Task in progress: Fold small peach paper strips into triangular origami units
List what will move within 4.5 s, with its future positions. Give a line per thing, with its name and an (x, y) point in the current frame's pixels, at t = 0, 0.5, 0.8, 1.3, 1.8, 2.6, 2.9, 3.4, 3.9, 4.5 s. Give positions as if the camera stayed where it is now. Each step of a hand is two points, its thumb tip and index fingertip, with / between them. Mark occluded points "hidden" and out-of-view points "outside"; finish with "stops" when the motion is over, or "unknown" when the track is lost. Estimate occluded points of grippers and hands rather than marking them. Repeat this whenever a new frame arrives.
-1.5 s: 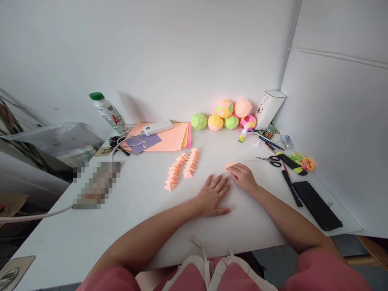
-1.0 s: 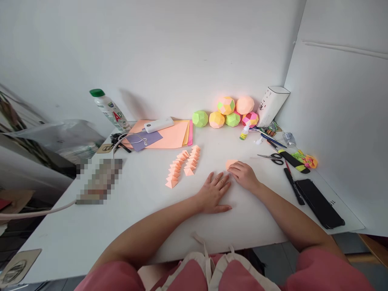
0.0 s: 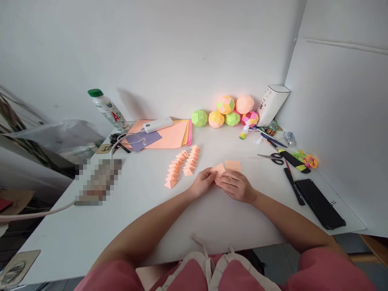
small peach paper sheet: (219, 171) (220, 174) (222, 174) (221, 175) (222, 178) stops
left hand: (230, 169)/(231, 176) (234, 173)/(230, 179) (231, 172)/(232, 180) (234, 175)/(233, 179) stops
right hand: (235, 184)/(228, 185) (236, 178)/(232, 179) (236, 175)/(234, 177) (237, 174)/(237, 170) (236, 175)/(238, 179) (236, 175)/(236, 180) (236, 175)/(237, 180) (236, 176)/(237, 180) (237, 175)/(237, 178) (235, 178)/(235, 179)

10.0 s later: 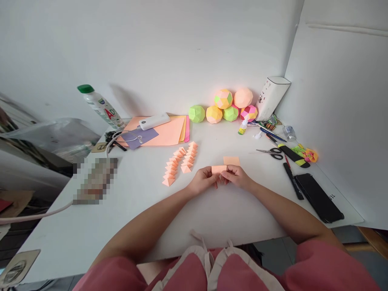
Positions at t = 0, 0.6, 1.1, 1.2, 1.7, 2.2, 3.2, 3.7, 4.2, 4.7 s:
left hand: (233, 173)/(231, 176) (230, 173)/(227, 176) (228, 165)/(228, 174) (228, 164)/(228, 175) (224, 161)/(224, 173) (226, 163)/(225, 170) (228, 167)/(227, 167) (227, 163)/(228, 166) (227, 163)/(228, 167) (228, 164)/(230, 171)
right hand: (234, 171)/(236, 176) (237, 169)/(238, 179) (236, 170)/(235, 179) (236, 171)/(235, 180) (237, 169)/(235, 178) (234, 171)/(235, 177) (234, 171)/(233, 178) (237, 172)/(234, 158) (234, 175)/(231, 173) (235, 171)/(233, 173)

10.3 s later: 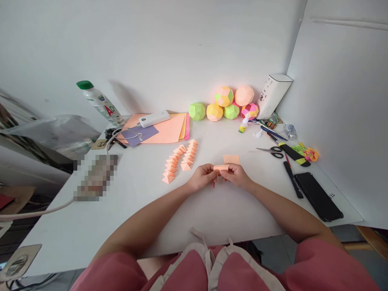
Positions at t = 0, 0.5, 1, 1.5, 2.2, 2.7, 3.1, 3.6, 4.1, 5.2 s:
left hand: (232, 169)/(229, 173) (231, 169)/(228, 173) (231, 170)/(225, 173) (228, 168)/(223, 171) (226, 168)/(222, 171) (225, 163)/(223, 167) (223, 160)/(223, 166) (230, 164)/(227, 169) stops
right hand: (233, 171)/(233, 172) (236, 171)/(238, 176) (236, 171)/(238, 172) (238, 169)/(242, 172) (240, 165)/(241, 167) (234, 171)/(238, 175) (234, 171)/(238, 175) (233, 170)/(233, 178) (235, 173)/(232, 167) (233, 173)/(228, 168)

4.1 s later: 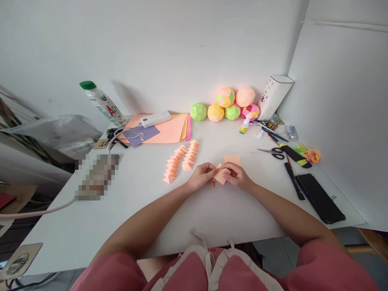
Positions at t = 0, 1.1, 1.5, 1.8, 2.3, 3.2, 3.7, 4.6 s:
right hand: (236, 173)/(233, 168) (234, 173)/(229, 168) (236, 170)/(233, 171) (236, 169)/(235, 171) (236, 168)/(236, 172) (236, 170)/(236, 174) (236, 169)/(237, 171) (239, 164)/(236, 166)

